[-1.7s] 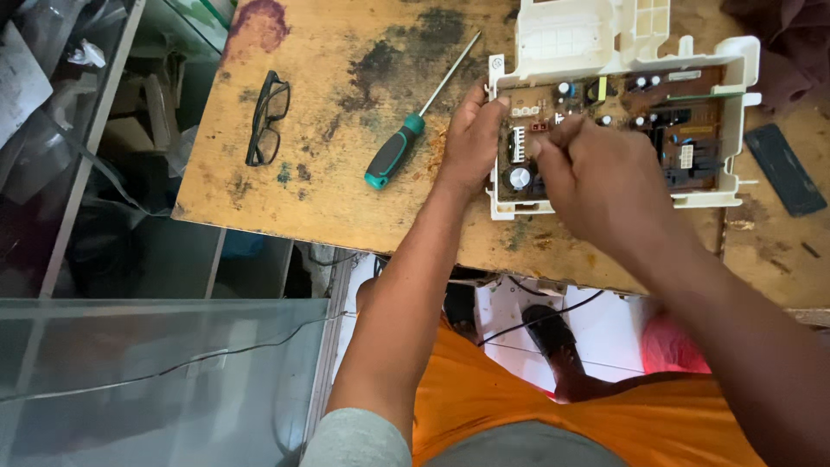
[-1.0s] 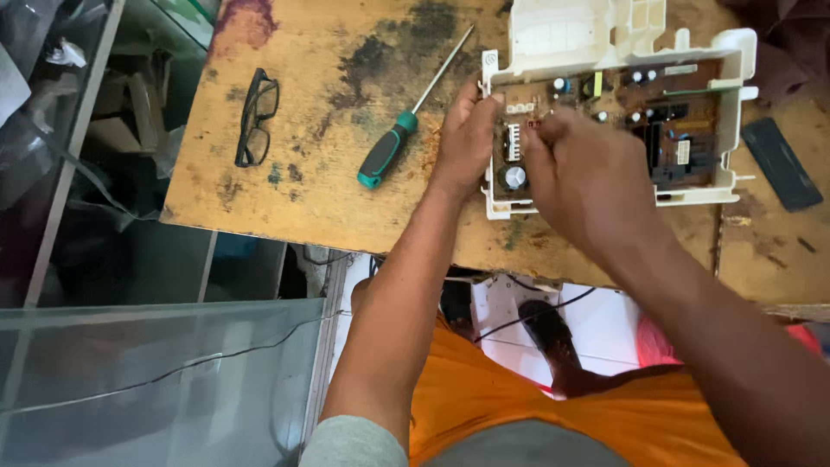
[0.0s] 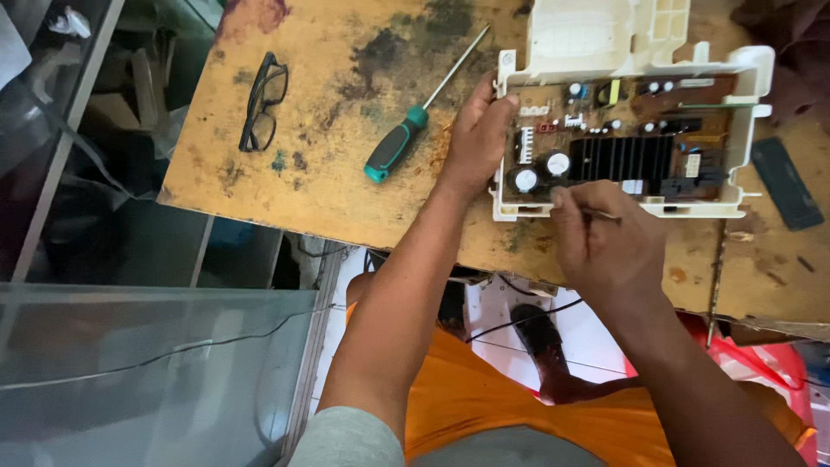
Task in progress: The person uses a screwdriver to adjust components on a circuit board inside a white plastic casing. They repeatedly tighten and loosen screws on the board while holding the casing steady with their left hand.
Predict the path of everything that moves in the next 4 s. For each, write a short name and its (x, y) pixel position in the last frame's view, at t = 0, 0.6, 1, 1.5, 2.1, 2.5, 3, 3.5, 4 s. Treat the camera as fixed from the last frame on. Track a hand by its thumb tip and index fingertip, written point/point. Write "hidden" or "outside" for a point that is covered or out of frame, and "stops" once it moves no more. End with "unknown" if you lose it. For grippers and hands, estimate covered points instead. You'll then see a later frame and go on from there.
thin metal hand tool: (590, 211) (565, 209) (602, 170) (563, 208) (604, 219) (632, 205) (635, 227) (644, 221) (670, 180)
right hand: (562, 193)/(565, 206) (572, 238)/(564, 237) (569, 176)/(567, 207) (555, 219)/(553, 209) (601, 230)/(586, 214) (612, 207)/(608, 214) (630, 237)/(618, 225) (621, 228)/(612, 214) (644, 180)/(632, 208)

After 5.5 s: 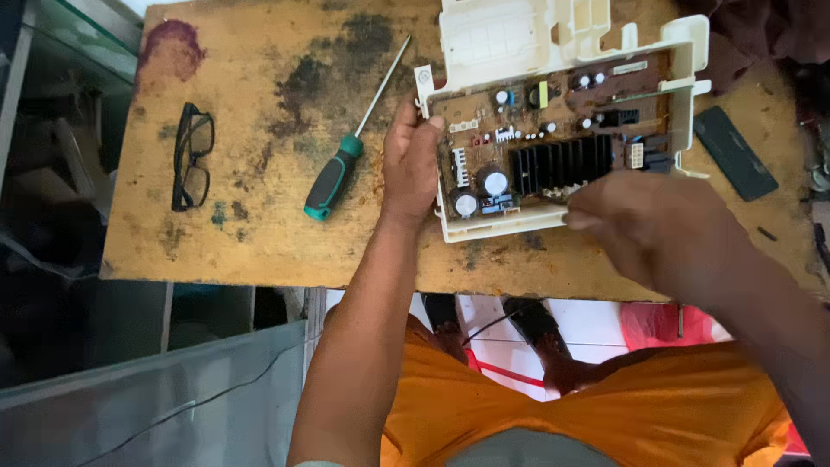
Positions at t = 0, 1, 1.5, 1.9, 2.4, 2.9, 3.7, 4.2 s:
thin metal hand tool: (577, 202) (605, 243) (615, 203) (639, 203) (526, 210) (572, 173) (541, 185) (521, 192)
right hand: (585, 222)/(586, 227) (585, 244)/(593, 239) (583, 210)/(578, 211) (589, 208)/(591, 204) (528, 215)/(545, 231) (537, 179)/(546, 178) (513, 215)/(517, 217) (533, 200)/(533, 194)

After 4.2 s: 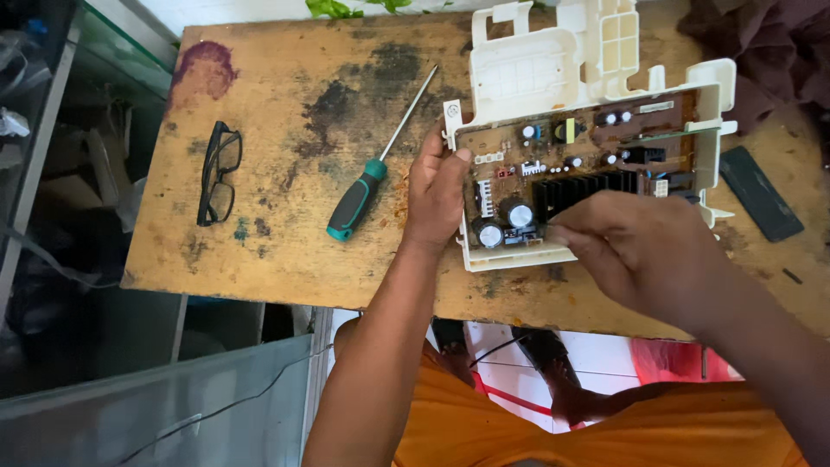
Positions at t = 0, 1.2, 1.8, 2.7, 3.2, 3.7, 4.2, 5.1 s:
thin metal hand tool: (549, 227) hidden (577, 164) (582, 202) hidden hidden hidden (553, 194)
right hand: (561, 236)/(560, 230) (542, 196)/(551, 217) (545, 182)/(573, 223) (550, 214)/(570, 226) (482, 182)/(517, 195) (496, 181)/(521, 189) (504, 201)/(515, 201) (517, 194)/(526, 200)

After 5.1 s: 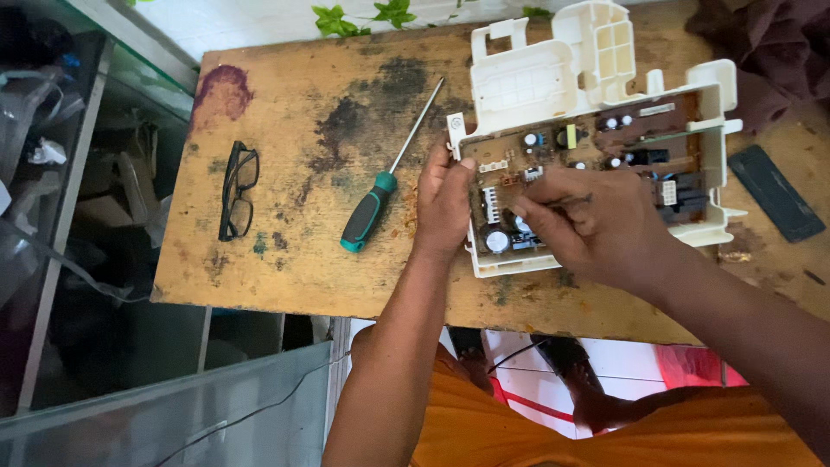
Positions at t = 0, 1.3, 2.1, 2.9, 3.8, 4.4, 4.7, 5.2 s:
thin metal hand tool: (558, 202) hidden hidden hidden hidden (756, 184) (714, 157) (702, 124)
left hand: (472, 162)/(474, 130) (468, 158)/(468, 132) (470, 161)/(471, 127) (468, 157)/(470, 123) (469, 159)/(469, 124) (481, 176)/(473, 126) stops
right hand: (522, 203)/(531, 208) (482, 198)/(514, 198) (524, 215)/(521, 216) (543, 241)/(548, 241) (541, 284)/(538, 281) (721, 170)/(716, 166) (682, 149)/(683, 127) (665, 112)/(671, 107)

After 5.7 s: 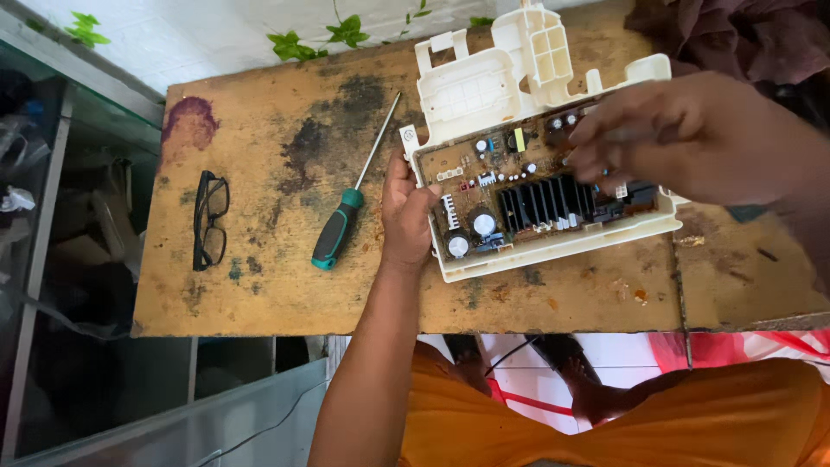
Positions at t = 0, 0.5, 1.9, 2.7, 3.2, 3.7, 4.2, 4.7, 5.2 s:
thin metal hand tool: (620, 135) hidden hidden hidden (672, 97) (690, 121) (564, 121) hidden hidden
left hand: (433, 185)/(419, 138) (436, 186)/(420, 139) (438, 191)/(427, 144) (440, 192)/(432, 147) (438, 191)/(424, 141) (438, 185)/(424, 155) (438, 188)/(426, 146) stops
right hand: (612, 154)/(575, 147) (656, 141)/(639, 135) (619, 112)/(613, 129) (572, 146)/(558, 135) (535, 152)/(546, 137) (510, 137)/(527, 137) (442, 183)/(424, 170) (620, 122)/(601, 128) (589, 144)/(591, 139)

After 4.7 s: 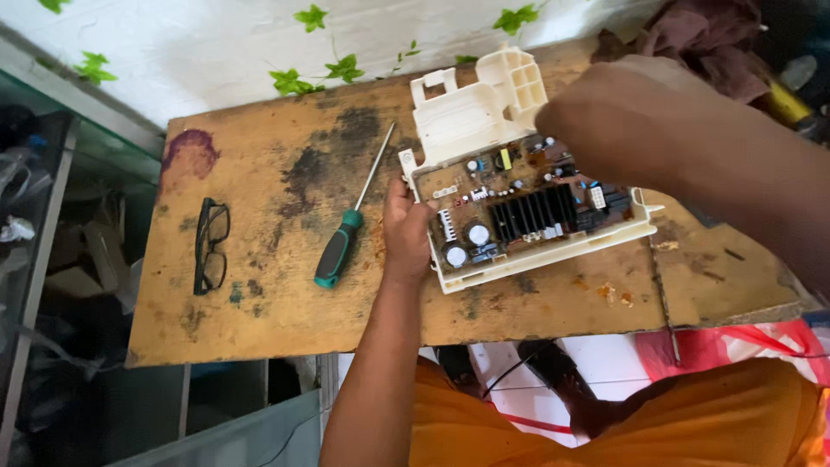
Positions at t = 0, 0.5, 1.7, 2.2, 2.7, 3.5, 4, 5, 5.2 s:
right hand: (593, 138)/(577, 144) (568, 158)/(569, 154) (577, 163)/(568, 166) (567, 185)/(559, 175) (558, 167)/(558, 181) (564, 150)/(554, 133) (580, 149)/(555, 144) (575, 156)/(557, 158) (573, 143)/(555, 143)

